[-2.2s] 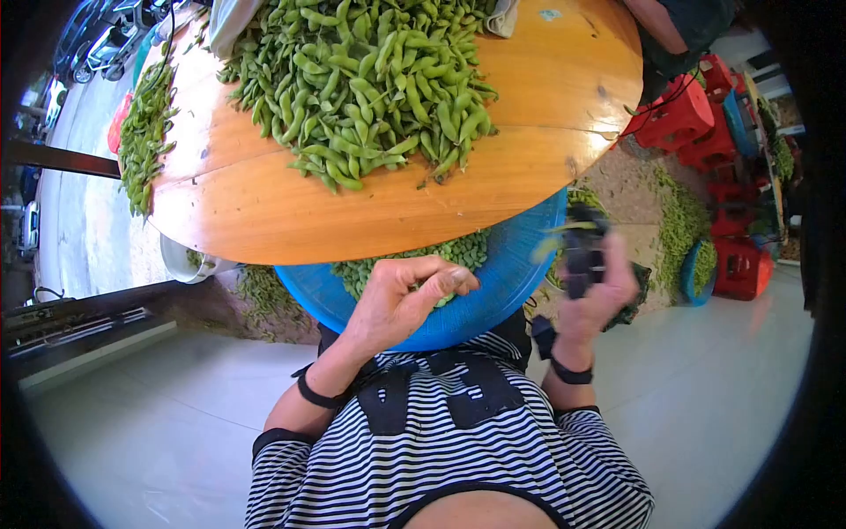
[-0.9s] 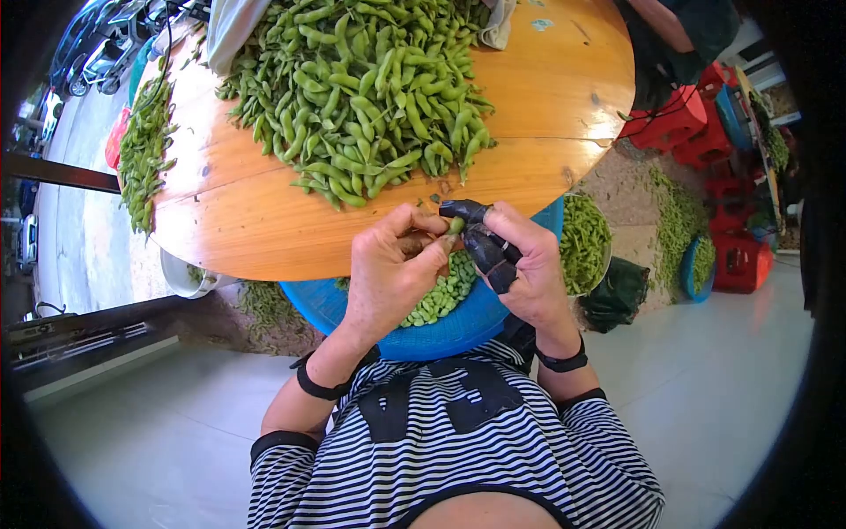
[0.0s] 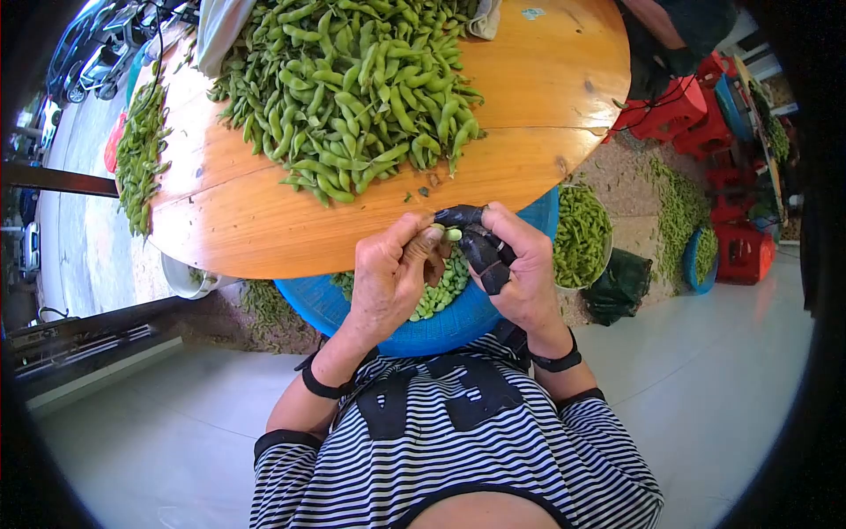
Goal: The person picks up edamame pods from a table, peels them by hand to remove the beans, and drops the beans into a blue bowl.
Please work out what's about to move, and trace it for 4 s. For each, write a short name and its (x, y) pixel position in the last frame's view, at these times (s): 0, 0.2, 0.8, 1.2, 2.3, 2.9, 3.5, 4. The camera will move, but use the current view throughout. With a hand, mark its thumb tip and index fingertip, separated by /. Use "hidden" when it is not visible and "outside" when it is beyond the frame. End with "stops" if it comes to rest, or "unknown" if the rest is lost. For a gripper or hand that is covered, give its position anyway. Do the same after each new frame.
green edamame pod: (451, 234) (445, 240) (480, 230) hidden hidden hidden hidden hidden
green edamame pod: hidden hidden hidden hidden (456, 237) (457, 244) (451, 235) (448, 252)
left hand: (442, 235)/(440, 238) (428, 226)/(441, 238) (438, 256)/(465, 224) (415, 148)/(434, 130) (442, 247)/(441, 244) (457, 259)/(440, 251) (445, 237)/(451, 256) (442, 265)/(451, 252)
right hand: (471, 256)/(467, 228) (462, 264)/(459, 228) (506, 246)/(503, 214) (611, 233)/(615, 202) (479, 256)/(468, 235) (475, 270)/(471, 246) (468, 266)/(468, 227) (468, 272)/(470, 245)

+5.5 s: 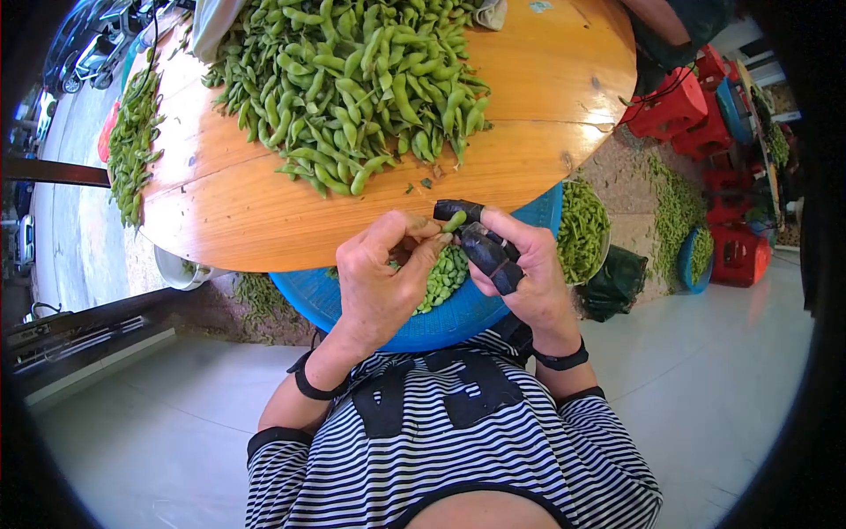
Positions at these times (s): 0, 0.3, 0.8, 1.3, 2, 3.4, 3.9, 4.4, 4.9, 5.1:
green edamame pod: (453, 222) (465, 241) (457, 239) (442, 230) (446, 232) (450, 254) (454, 268) (450, 263) (446, 267) (442, 265)
left hand: (437, 237)/(429, 231) (450, 255)/(438, 253) (457, 246)/(448, 233) (435, 237)/(454, 217) (434, 243)/(452, 203) (454, 265)/(463, 236) (453, 279)/(471, 241) (450, 279)/(468, 239) (457, 280)/(470, 256) (453, 274)/(464, 258)
right hand: (470, 259)/(459, 234) (489, 261)/(474, 248) (478, 271)/(475, 242) (449, 268)/(460, 230) (453, 259)/(468, 224) (486, 263)/(482, 227) (483, 267)/(474, 238) (477, 256)/(476, 236) (478, 277)/(465, 242) (474, 269)/(457, 230)

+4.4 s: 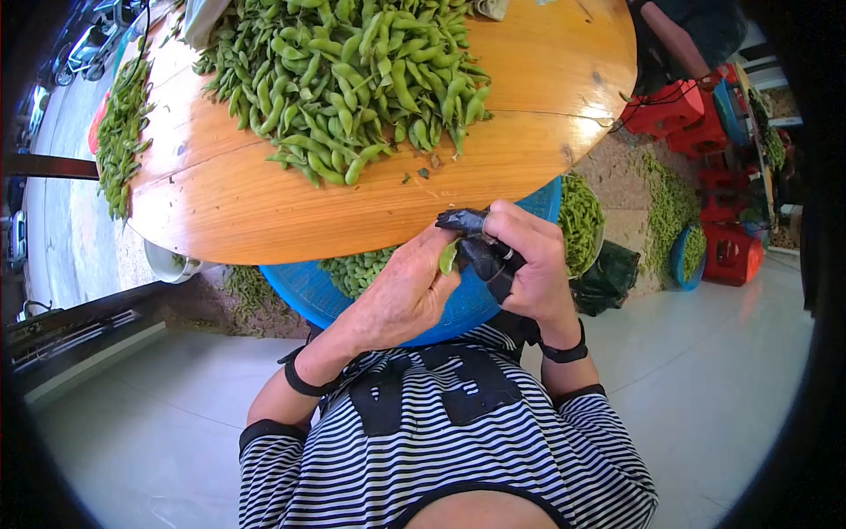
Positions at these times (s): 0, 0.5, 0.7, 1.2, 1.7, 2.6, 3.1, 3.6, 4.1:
green edamame pod: (448, 257) (444, 260) (439, 258) (462, 246) hidden hidden hidden hidden hidden
green edamame pod: (364, 160) (364, 160) (364, 160) (364, 160) (364, 160) (457, 223) (459, 243) (451, 218) (447, 216)
left hand: (447, 272)/(466, 232) (454, 274)/(467, 250) (450, 268)/(461, 251) (453, 264)/(472, 267) (378, 230)/(376, 204) (438, 239)/(436, 227) (470, 255)/(448, 225) (454, 230)/(466, 208) (438, 226)/(455, 198)
right hand: (476, 249)/(476, 229) (477, 271)/(464, 234) (473, 263)/(457, 222) (491, 249)/(477, 225) (634, 240)/(632, 224) (477, 242)/(459, 223) (479, 268)/(472, 239) (469, 260)/(475, 222) (458, 257)/(473, 224)

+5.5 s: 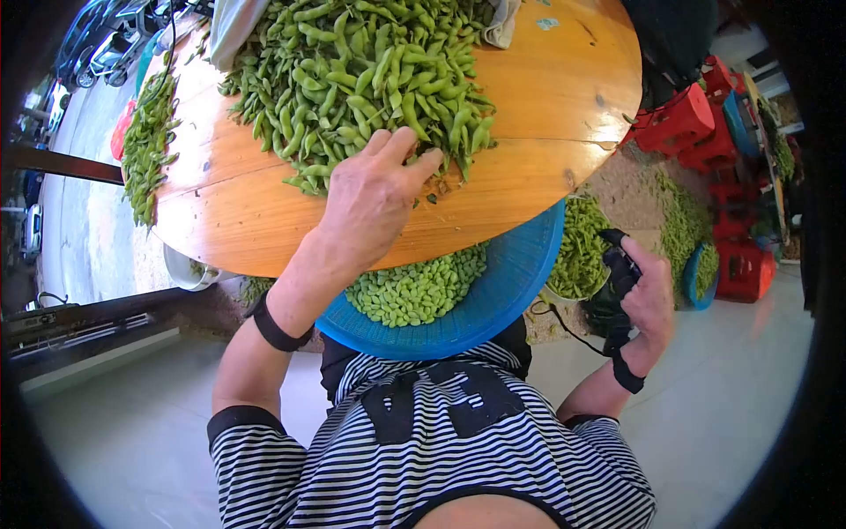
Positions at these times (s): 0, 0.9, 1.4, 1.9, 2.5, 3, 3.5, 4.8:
green edamame pod: hidden (464, 253) (465, 260) (477, 258) (448, 249) (518, 242) hidden hidden
green edamame pod: (342, 192) (342, 192) (342, 192) (342, 192) (342, 192) (342, 192) (342, 193) (455, 259)
left hand: (404, 177)/(430, 154) (450, 265)/(457, 249) (459, 272)/(439, 260) (473, 268)/(465, 240) (448, 264)/(452, 229) (430, 301)/(457, 263) (334, 213)/(348, 198) (449, 264)/(447, 264)
right hand: (620, 266)/(615, 244) (481, 282)/(468, 264) (481, 289)/(482, 284) (486, 281)/(490, 264) (466, 279)/(470, 257) (524, 270)/(531, 246) (569, 259)/(569, 233) (480, 283)/(480, 262)

